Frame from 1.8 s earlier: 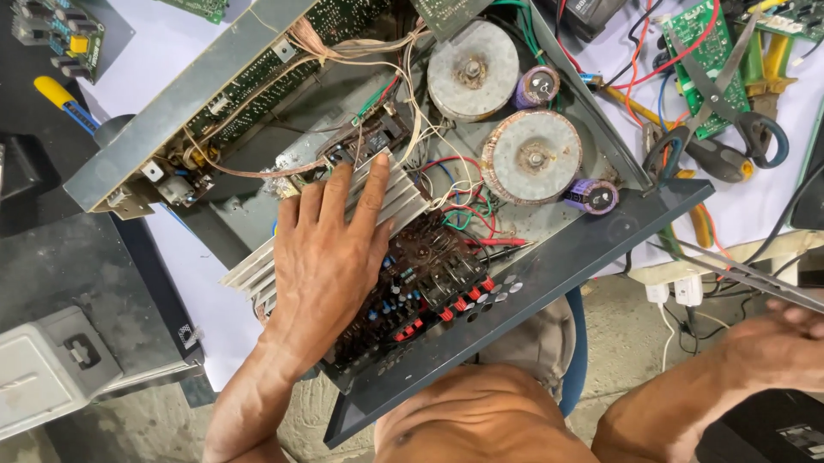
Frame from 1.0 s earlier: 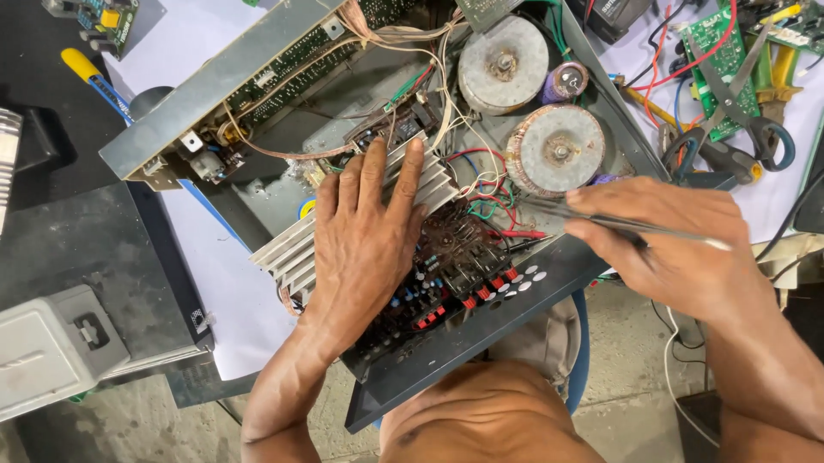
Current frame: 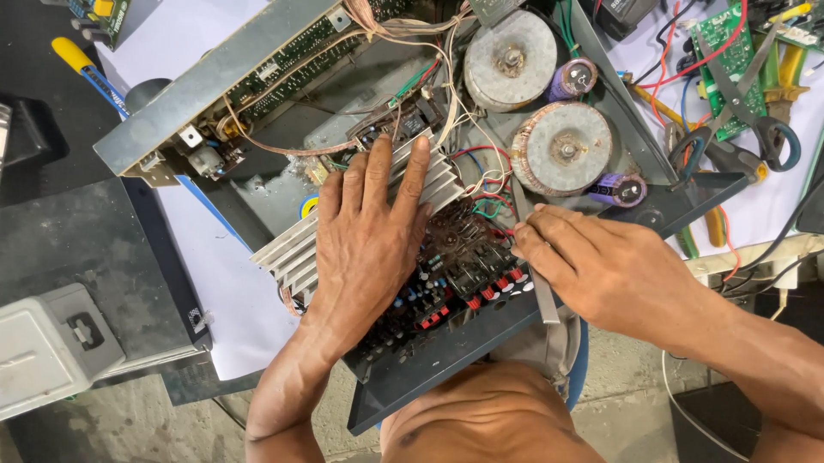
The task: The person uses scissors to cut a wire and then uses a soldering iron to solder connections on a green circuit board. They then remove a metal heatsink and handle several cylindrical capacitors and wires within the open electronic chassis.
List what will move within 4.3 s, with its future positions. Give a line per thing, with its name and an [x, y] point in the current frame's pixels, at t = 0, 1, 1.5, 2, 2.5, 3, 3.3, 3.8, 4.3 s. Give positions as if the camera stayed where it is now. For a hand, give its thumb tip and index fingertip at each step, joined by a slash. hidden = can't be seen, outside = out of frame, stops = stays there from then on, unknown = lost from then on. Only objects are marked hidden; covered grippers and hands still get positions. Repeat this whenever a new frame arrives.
long metal tweezers: [533, 251] [618, 123] [726, 194] outside [694, 86] [705, 103] [705, 103] [705, 103] [729, 127]
purple cylindrical capacitor: [573, 78] [573, 78] [573, 78] [573, 78] [573, 78] [573, 78] [573, 78] [575, 74] [519, 90]
circuit board with finned metal heatsink: [412, 251] [412, 251] [412, 251] [412, 251] [394, 235] [389, 226] [384, 237] stops
left hand: [425, 203]/[421, 143] [426, 201]/[423, 140] [567, 245]/[574, 175] [696, 55]/[739, 3] [412, 210]/[371, 121] [452, 185]/[438, 104] [556, 130]/[578, 55] [577, 91]/[572, 44] [517, 108]/[514, 62]
right hand: [534, 252]/[521, 232] [580, 139]/[585, 151] [788, 179]/[752, 167] outside [713, 175]/[677, 135] [680, 107]/[676, 105] [687, 174]/[664, 158] [710, 167]/[695, 152] [732, 141]/[717, 131]

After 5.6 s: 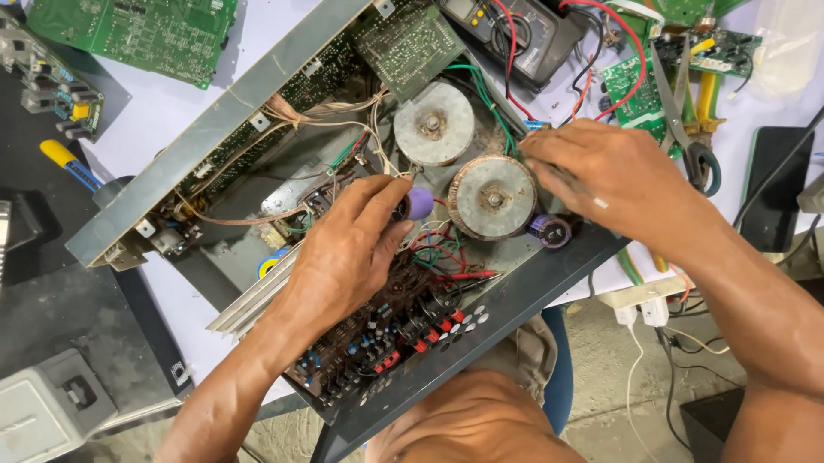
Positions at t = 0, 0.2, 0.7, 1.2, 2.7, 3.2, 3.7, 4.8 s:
long metal tweezers: [566, 177] [570, 172] [675, 144] [712, 118] [584, 204] [604, 171] [653, 137] [539, 127]
purple cylindrical capacitor: [413, 203] [420, 206] [395, 192] [469, 142] [470, 169] [469, 171] [488, 134] [494, 133]
left hand: [410, 225]/[407, 180] [415, 235]/[413, 192] [391, 217]/[381, 172] [465, 159]/[464, 114] [467, 191]/[470, 152] [465, 192]/[466, 150] [483, 152]/[484, 108] [383, 215]/[379, 181]
right hand: [532, 171]/[526, 158] [538, 162]/[525, 148] [626, 132]/[625, 123] [646, 109]/[643, 105] [551, 187]/[545, 169] [560, 171]/[546, 158] [605, 127]/[602, 112] [502, 110]/[496, 95]

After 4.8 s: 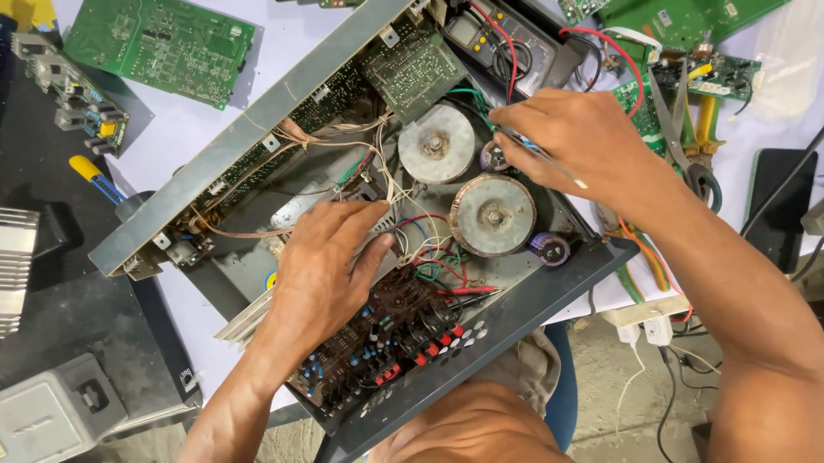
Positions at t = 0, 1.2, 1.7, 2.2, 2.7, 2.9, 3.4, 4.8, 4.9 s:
long metal tweezers: [541, 154] [540, 129] [521, 139] [497, 122] [619, 118] [652, 128] [639, 148] [579, 141] [579, 141]
circuit board with finned metal heatsink: [341, 298] [354, 294] [362, 297] [363, 296] [363, 294] [364, 295] [352, 298] [338, 317] [338, 320]
left hand: [389, 238]/[386, 206] [389, 259]/[388, 225] [399, 257]/[394, 224] [400, 256]/[396, 224] [396, 258]/[396, 227] [392, 266]/[391, 230] [331, 294]/[295, 255] [355, 282]/[295, 302] [356, 291]/[297, 314]
right hand: [505, 137]/[500, 122] [510, 133]/[489, 114] [514, 127]/[494, 126] [501, 121]/[508, 122] [560, 126]/[542, 112] [611, 133]/[595, 114] [661, 141]/[622, 134] [476, 234]/[475, 236] [457, 222]/[465, 221]

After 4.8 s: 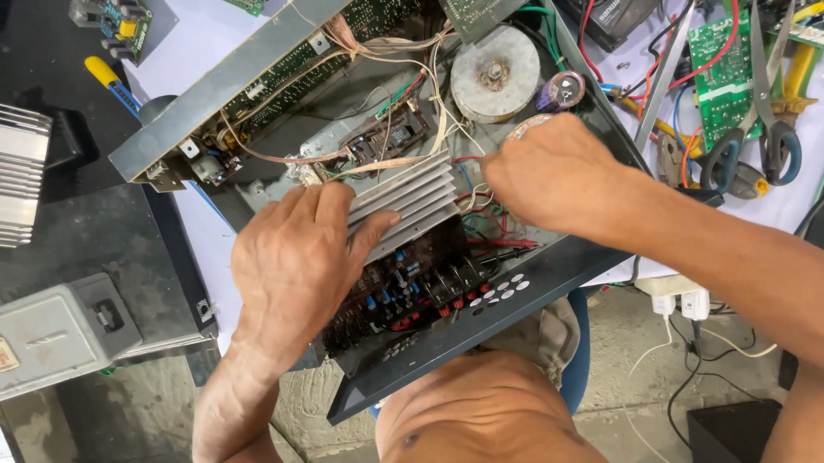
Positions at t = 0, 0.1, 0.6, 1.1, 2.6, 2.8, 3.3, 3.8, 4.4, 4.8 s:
circuit board with finned metal heatsink: [373, 251] [373, 254] [385, 237] [394, 244] [418, 269] [429, 280] [425, 270] [402, 254] [430, 260] [385, 246]
left hand: [397, 211]/[333, 226] [398, 221]/[335, 238] [404, 208]/[357, 199] [456, 225]/[397, 221] [383, 344]/[363, 330] [381, 385]/[377, 351] [410, 356]/[364, 328] [331, 304]/[292, 269] [376, 338]/[340, 304] [310, 293]/[272, 257]
right hand: [524, 179]/[520, 183] [505, 164]/[513, 164] [440, 197]/[435, 135] [449, 205]/[456, 187] [481, 166]/[468, 153] [482, 169]/[474, 137] [478, 169]/[451, 145] [518, 180]/[460, 194] [477, 204]/[471, 201] [501, 176]/[499, 179]

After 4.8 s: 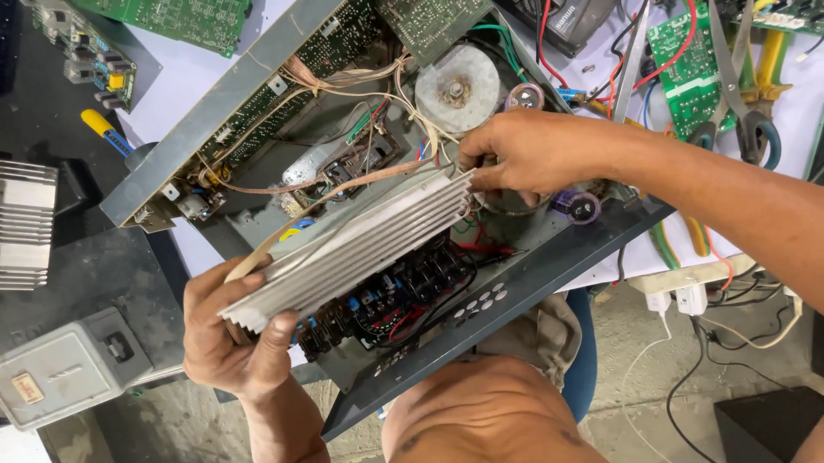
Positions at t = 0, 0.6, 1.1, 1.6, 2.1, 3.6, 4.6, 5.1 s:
circuit board with finned metal heatsink: [360, 264] [338, 260] [339, 262] [347, 254] [337, 260] [582, 170] [596, 162] [617, 143]
red and blue wires: [413, 177] [413, 177] [413, 177] [413, 177] [413, 177] hidden [435, 195] [440, 194]
left hand: [288, 315]/[252, 283] [252, 287]/[209, 272] [259, 298]/[205, 282] [260, 276]/[225, 262] [255, 292]/[201, 275] [481, 206]/[487, 175] [426, 189]/[418, 182] [382, 198]/[399, 163]
right hand: [476, 184]/[476, 187] [487, 224]/[457, 211] [479, 212]/[478, 224] [480, 209]/[474, 214] [437, 218]/[434, 195] [628, 245]/[746, 164] [660, 238]/[762, 169] [703, 217]/[739, 262]

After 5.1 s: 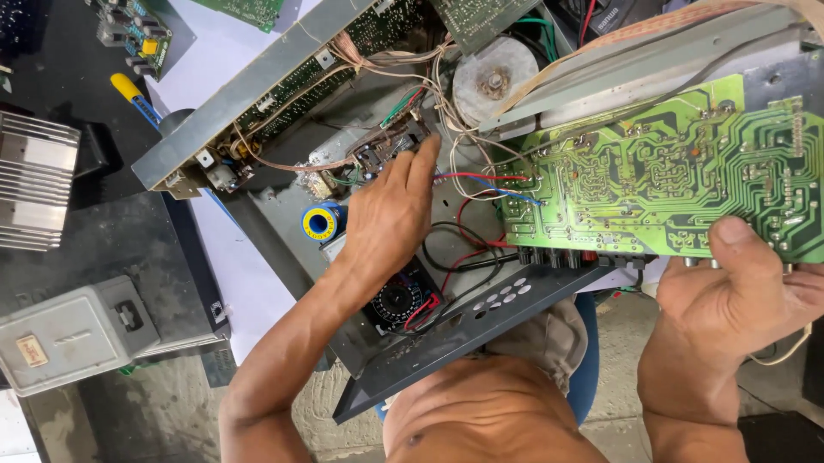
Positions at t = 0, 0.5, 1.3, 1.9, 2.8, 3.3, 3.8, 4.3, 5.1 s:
circuit board with finned metal heatsink: [657, 148] [661, 152] [547, 196] [409, 187] [390, 212] [398, 211] [417, 207] [414, 199] [442, 212]
red and blue wires: [479, 184] [494, 197] [491, 209] [505, 213] [542, 225] [553, 219] [563, 214] [572, 209] [549, 209]
left hand: [415, 185]/[438, 150] [452, 235]/[451, 222] [492, 243]/[492, 249] [511, 244]/[507, 258] [514, 247]/[531, 259] [509, 256]/[538, 225] [506, 327]/[520, 281] [459, 262]/[450, 214] [523, 209]/[522, 187]
right hand: [735, 228]/[769, 274] [730, 231]/[816, 225] [556, 321]/[629, 227] [360, 311]/[318, 266] [555, 234]/[546, 218] [528, 251]/[548, 228] [540, 230]/[561, 224] [623, 191]/[644, 183] [590, 203]/[609, 209]

